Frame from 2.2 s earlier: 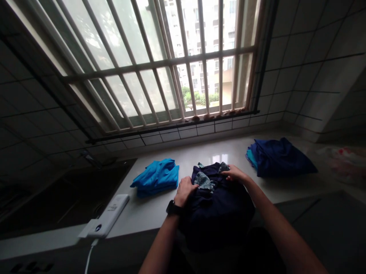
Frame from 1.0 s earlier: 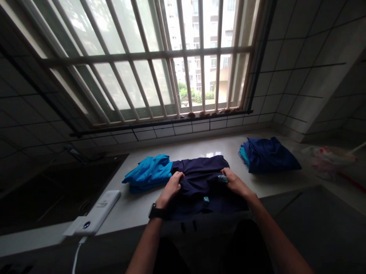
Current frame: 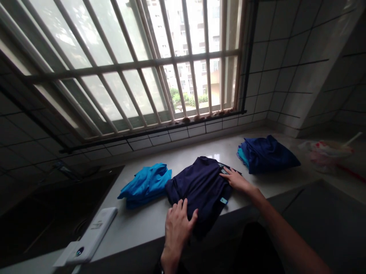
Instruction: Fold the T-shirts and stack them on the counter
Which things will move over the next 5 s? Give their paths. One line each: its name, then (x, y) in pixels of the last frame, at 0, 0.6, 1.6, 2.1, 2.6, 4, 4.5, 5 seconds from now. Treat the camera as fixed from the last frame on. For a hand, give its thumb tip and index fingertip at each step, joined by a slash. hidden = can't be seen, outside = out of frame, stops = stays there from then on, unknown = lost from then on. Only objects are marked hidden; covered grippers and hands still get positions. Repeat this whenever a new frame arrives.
dark navy T-shirt: (200, 192) (209, 193) (206, 181) (203, 201) (207, 201) hidden (156, 179) (155, 178)
left hand: (195, 210)/(189, 200) (184, 225)/(198, 209) (196, 193)/(196, 183) (209, 230)/(203, 214) (184, 210)/(194, 203) unknown
right hand: (230, 180)/(219, 175) (229, 224)/(216, 207) (217, 195)/(213, 184) (225, 193)/(211, 185) (220, 212)/(212, 211) (223, 183)/(221, 183) (229, 192)/(226, 191) (226, 223)/(222, 223)

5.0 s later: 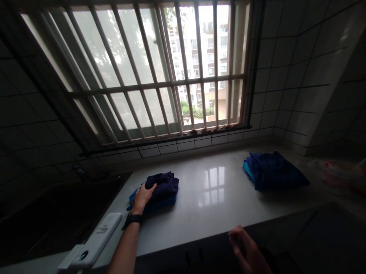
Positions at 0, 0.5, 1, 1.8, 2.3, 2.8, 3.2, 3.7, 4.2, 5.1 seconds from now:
blue polo shirt with striped trim: (276, 170) (276, 170) (276, 170) (276, 170) (276, 170) (276, 170) (276, 170) (276, 169) (272, 164) (211, 200)
left hand: (155, 184)/(146, 184) (154, 184)/(147, 185) (168, 188)/(165, 186) (198, 220)/(197, 218) (199, 220)/(198, 219) (198, 219)/(197, 217) stops
right hand: (231, 241)/(227, 241) (220, 199)/(220, 203) (220, 198)/(222, 205) (220, 199)/(222, 206) (220, 199)/(223, 207) (219, 200)/(221, 205) (233, 184)/(233, 188) (255, 173)/(263, 170) (270, 149)/(272, 152) (212, 155)/(218, 164)

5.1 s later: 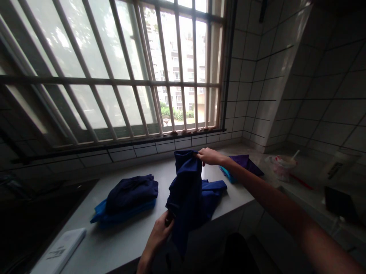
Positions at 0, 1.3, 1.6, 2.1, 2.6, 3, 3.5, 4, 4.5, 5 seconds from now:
blue polo shirt with striped trim: (192, 196) (199, 198) (199, 200) (197, 215) (194, 230) (197, 233) (199, 215) (187, 224) (190, 204) (194, 209)
left hand: (178, 217)/(177, 216) (179, 217)/(180, 218) (178, 218)/(179, 214) (175, 222)/(177, 204) (175, 228)/(176, 233) (180, 232)/(182, 231) (203, 216)/(190, 207) (162, 156)/(155, 156) (165, 155)/(167, 151) (178, 195)/(176, 187)
right hand: (192, 154)/(198, 163) (187, 228)/(186, 222) (188, 237)/(187, 231) (190, 252)/(183, 251) (192, 192)/(196, 188) (207, 175)/(207, 176) (197, 170)/(201, 170) (199, 169)/(195, 165) (208, 158)/(203, 149) (203, 184)/(200, 180)

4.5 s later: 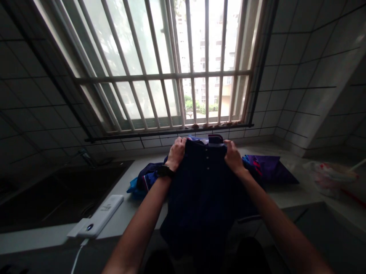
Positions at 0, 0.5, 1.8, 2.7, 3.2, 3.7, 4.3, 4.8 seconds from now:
blue polo shirt with striped trim: (204, 196) (207, 201) (205, 205) stops
left hand: (184, 146)/(186, 142) (194, 185)/(193, 178) (192, 184)/(189, 178) stops
right hand: (228, 154)/(223, 143) (219, 179)/(217, 175) (210, 180)/(215, 172) (216, 175)/(221, 171) (215, 177)/(216, 171) (215, 176)/(217, 174) (214, 178)/(216, 170) unknown

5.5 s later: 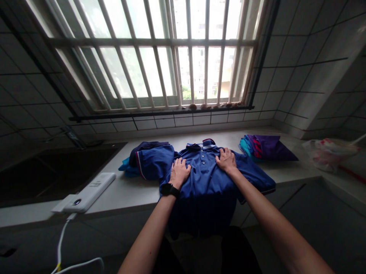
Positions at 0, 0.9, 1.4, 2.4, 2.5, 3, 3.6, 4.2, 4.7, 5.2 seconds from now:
left hand: (188, 165)/(185, 160) (186, 164)/(184, 159) (186, 164)/(184, 160) (187, 164)/(183, 160) (187, 164)/(184, 160) (187, 164)/(184, 160) (186, 164)/(183, 160) (166, 157)/(166, 153) (153, 167)/(148, 169) (186, 158)/(187, 160)
right hand: (215, 156)/(218, 152) (256, 167)/(260, 170) (229, 140)/(225, 138) (209, 182)/(212, 179) (206, 182)/(209, 182) (215, 161)/(213, 159) (222, 157)/(220, 155) (217, 160)/(215, 157) stops

